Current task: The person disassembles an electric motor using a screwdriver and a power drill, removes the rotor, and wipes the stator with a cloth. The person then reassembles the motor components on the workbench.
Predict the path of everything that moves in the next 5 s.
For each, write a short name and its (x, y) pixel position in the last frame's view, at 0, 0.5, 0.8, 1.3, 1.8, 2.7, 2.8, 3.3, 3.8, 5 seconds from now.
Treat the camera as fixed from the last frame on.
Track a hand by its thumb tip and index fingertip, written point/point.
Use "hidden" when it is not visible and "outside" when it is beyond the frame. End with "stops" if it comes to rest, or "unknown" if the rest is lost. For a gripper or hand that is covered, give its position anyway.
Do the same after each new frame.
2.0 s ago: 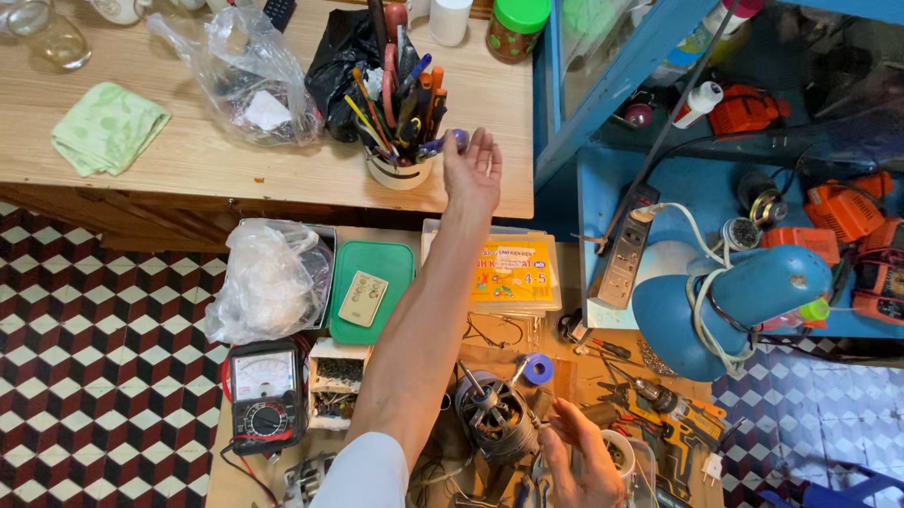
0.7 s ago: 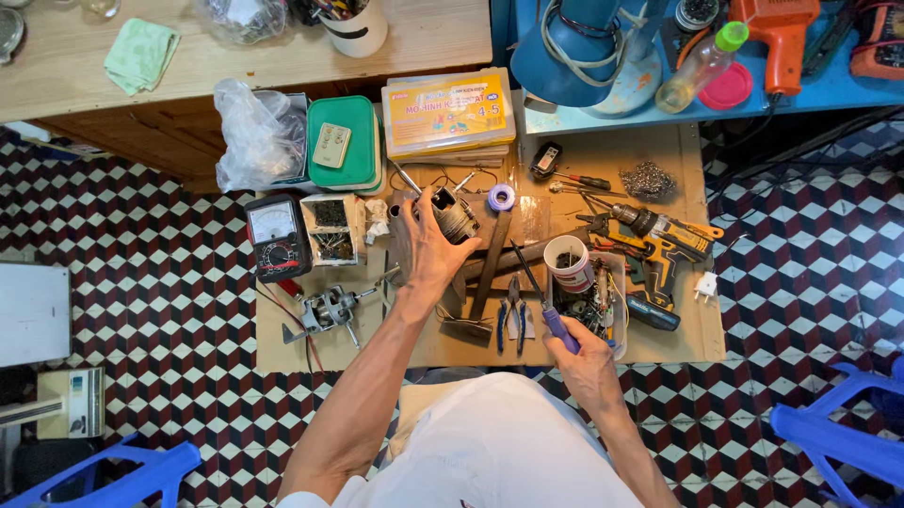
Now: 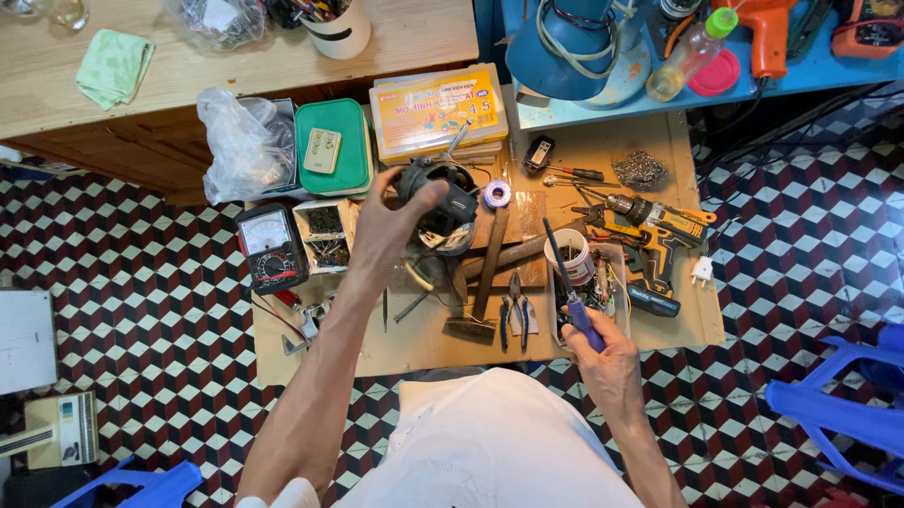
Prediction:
purple-handled screwdriver: (575, 301) (566, 286) (535, 275) (535, 253) (524, 238) (509, 257) (508, 259) (533, 263) (529, 277) (490, 281)
black electric motor with metal gearbox: (439, 198) (434, 230) (442, 227) (445, 232) (452, 234) (447, 223) (445, 222) (456, 227) (459, 229) (457, 240)
left hand: (440, 197)/(407, 178) (414, 208)/(433, 217) (416, 208)/(437, 216) (439, 217)/(423, 241) (417, 230)/(414, 227) (455, 236)/(453, 212) (459, 233)/(459, 214) (465, 237)/(465, 224) (471, 236)/(458, 227) (465, 270)/(420, 221)
right hand: (567, 328)/(566, 311) (554, 315)/(557, 298) (535, 307)/(545, 276) (536, 283)/(550, 258) (493, 255)/(503, 255) (506, 263)/(500, 264) (507, 264)/(500, 265) (534, 268)/(526, 269) (531, 283)/(525, 283) (475, 234)/(493, 252)

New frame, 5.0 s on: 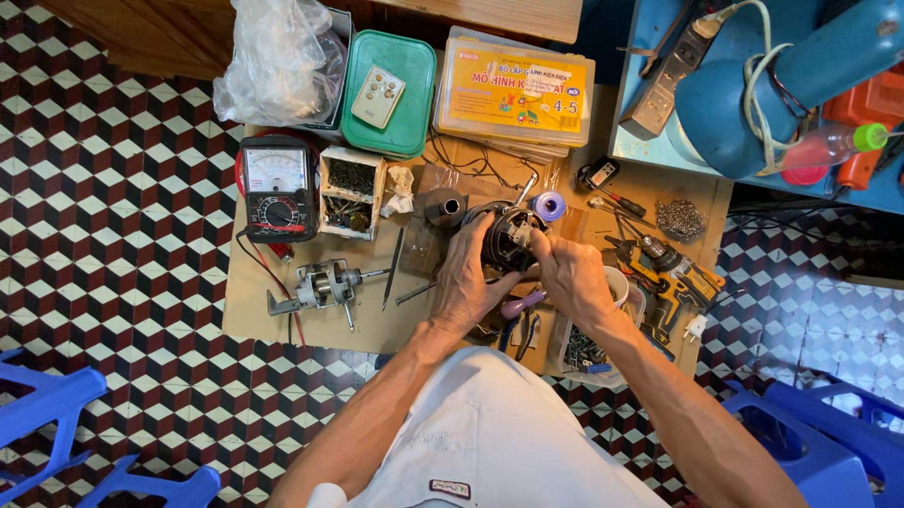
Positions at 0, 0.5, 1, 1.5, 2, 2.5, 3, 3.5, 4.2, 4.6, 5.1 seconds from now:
purple-handled screwdriver: (537, 296) (537, 296) (537, 296) (546, 309) (642, 253) (592, 245) (589, 243) (585, 240) (573, 218) stops
left hand: (516, 277)/(489, 212) (526, 279)/(490, 213) (524, 274)/(484, 211) (521, 266)/(483, 215) (526, 235)/(491, 208) stops
right hand: (535, 238)/(544, 261) (541, 261)/(549, 250) (571, 261)/(550, 313) (534, 309)/(527, 320) (662, 291)/(674, 270) (625, 265)/(633, 251) (622, 262)/(628, 251) (616, 265)/(624, 249) (601, 221)/(621, 195) (595, 219)/(621, 201) (588, 225)/(611, 218)

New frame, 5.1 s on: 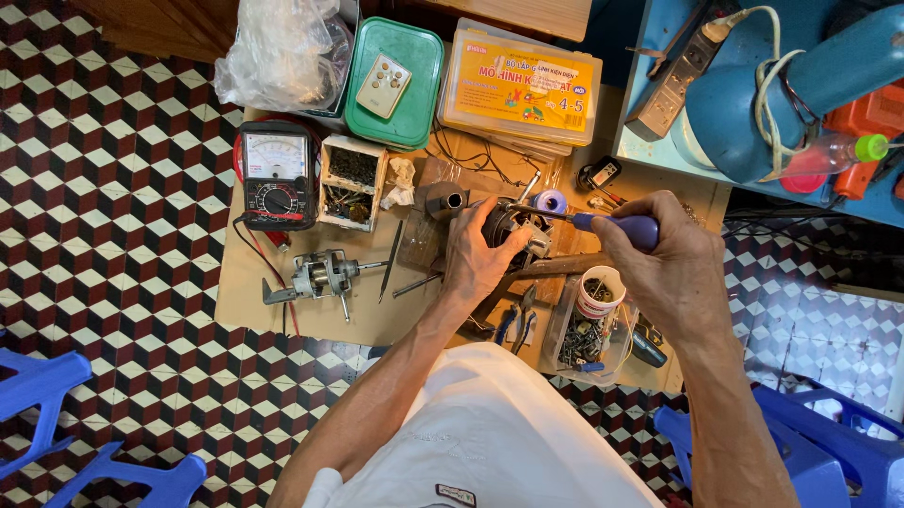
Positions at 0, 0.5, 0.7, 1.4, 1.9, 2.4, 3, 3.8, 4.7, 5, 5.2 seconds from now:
purple-handled screwdriver: (579, 220) (662, 270) (668, 286) (645, 282) (641, 276) (633, 272) (628, 270) (639, 243) (629, 245) (637, 242) (628, 242)
black electric motor with metal gearbox: (516, 233) (519, 233) (536, 234) (542, 233) (542, 228) stops
left hand: (527, 234)/(492, 198) (526, 234)/(497, 197) (534, 257)/(536, 219) (549, 246)/(551, 236) (547, 243)/(541, 233) stops
right hand: (594, 225)/(618, 218) (686, 282)/(707, 282) (693, 303)/(703, 306) (663, 295)/(674, 297) (658, 291)/(670, 293) (648, 285)/(660, 288) (639, 282)/(652, 281) (628, 239)/(651, 239) (621, 256)/(645, 251) (630, 244)/(657, 251) (624, 243)/(654, 259)

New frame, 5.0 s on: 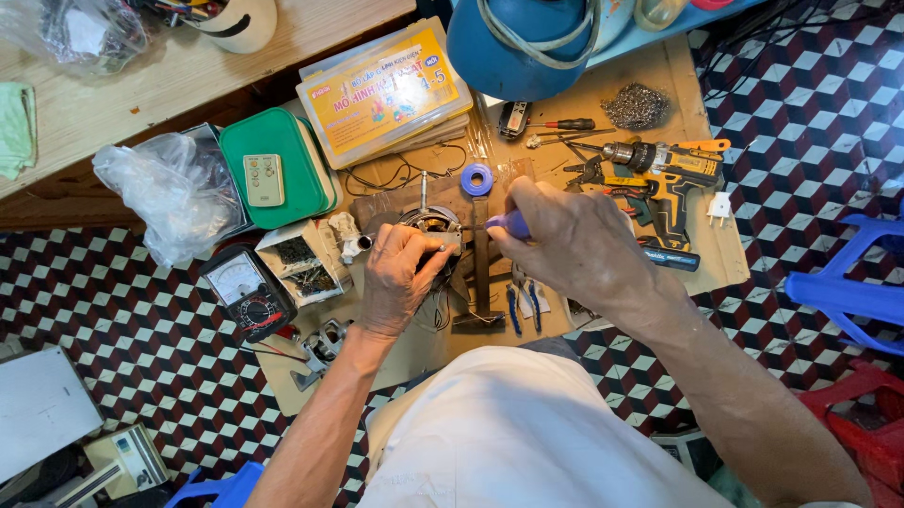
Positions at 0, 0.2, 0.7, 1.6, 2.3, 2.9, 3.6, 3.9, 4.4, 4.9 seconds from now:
purple-handled screwdriver: (497, 223) (492, 226) (526, 224) (492, 303) (488, 302) (470, 304) (476, 305) (472, 315) (475, 306) (483, 296)
left hand: (450, 253)/(435, 246) (450, 251)/(436, 246) (448, 253)/(443, 244) (441, 297)/(398, 246) (445, 293)/(406, 230) (444, 293)/(402, 234) (447, 295)/(403, 239) (450, 293)/(404, 237) (447, 291)/(400, 241) (442, 291)/(393, 240)
right hand: (491, 229)/(524, 220) (489, 229)/(529, 228) (537, 230)/(565, 218) (510, 309)/(529, 297) (504, 307)/(523, 297) (477, 314)/(500, 289) (488, 304)/(508, 281) (492, 336)/(480, 312) (482, 319)/(489, 294) (484, 303)/(507, 291)

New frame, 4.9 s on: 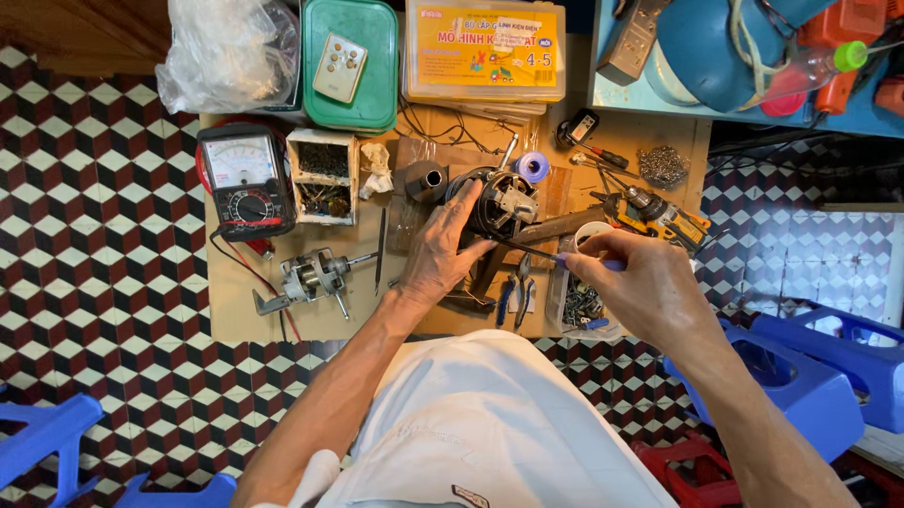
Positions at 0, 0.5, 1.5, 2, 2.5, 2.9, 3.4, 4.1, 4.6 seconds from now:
purple-handled screwdriver: (564, 258) (607, 319) (629, 279) (632, 272) (625, 244) (628, 240) (629, 237) (631, 238) (613, 202)
black electric motor with metal gearbox: (501, 205) (516, 198) stops
left hand: (493, 248)/(477, 179) (532, 214)/(539, 201) (540, 217)/(538, 174) (522, 228)/(501, 168) (509, 241)/(502, 162) stops
right hand: (572, 263)/(584, 261) (627, 325)/(616, 325) (642, 297)/(633, 285) (644, 286)/(637, 278) (636, 254)/(633, 246) (637, 250)/(635, 239) (638, 249)/(637, 237) (639, 250)/(635, 240) (628, 206)/(644, 233)

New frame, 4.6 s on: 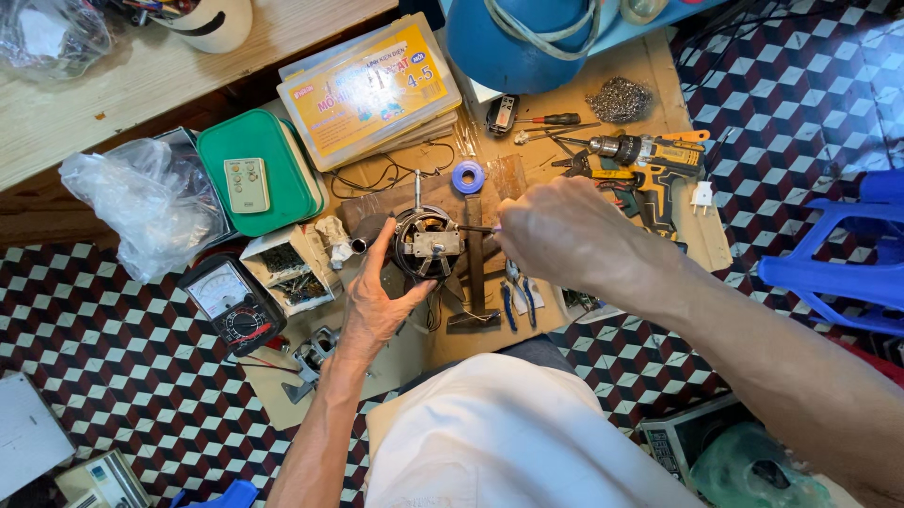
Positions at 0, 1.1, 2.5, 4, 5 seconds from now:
purple-handled screwdriver: (496, 230) (447, 256) (393, 223) (475, 305) (458, 299)
black electric motor with metal gearbox: (427, 244) (422, 256) (412, 255) stops
left hand: (433, 288)/(392, 219) (429, 294)/(388, 227) (423, 293)/(380, 227) (425, 294)/(372, 226) (425, 295)/(372, 226)
right hand: (512, 228)/(539, 248) (457, 267)/(466, 253) (388, 225)/(449, 249) (477, 321)/(492, 303) (496, 312)/(465, 281)

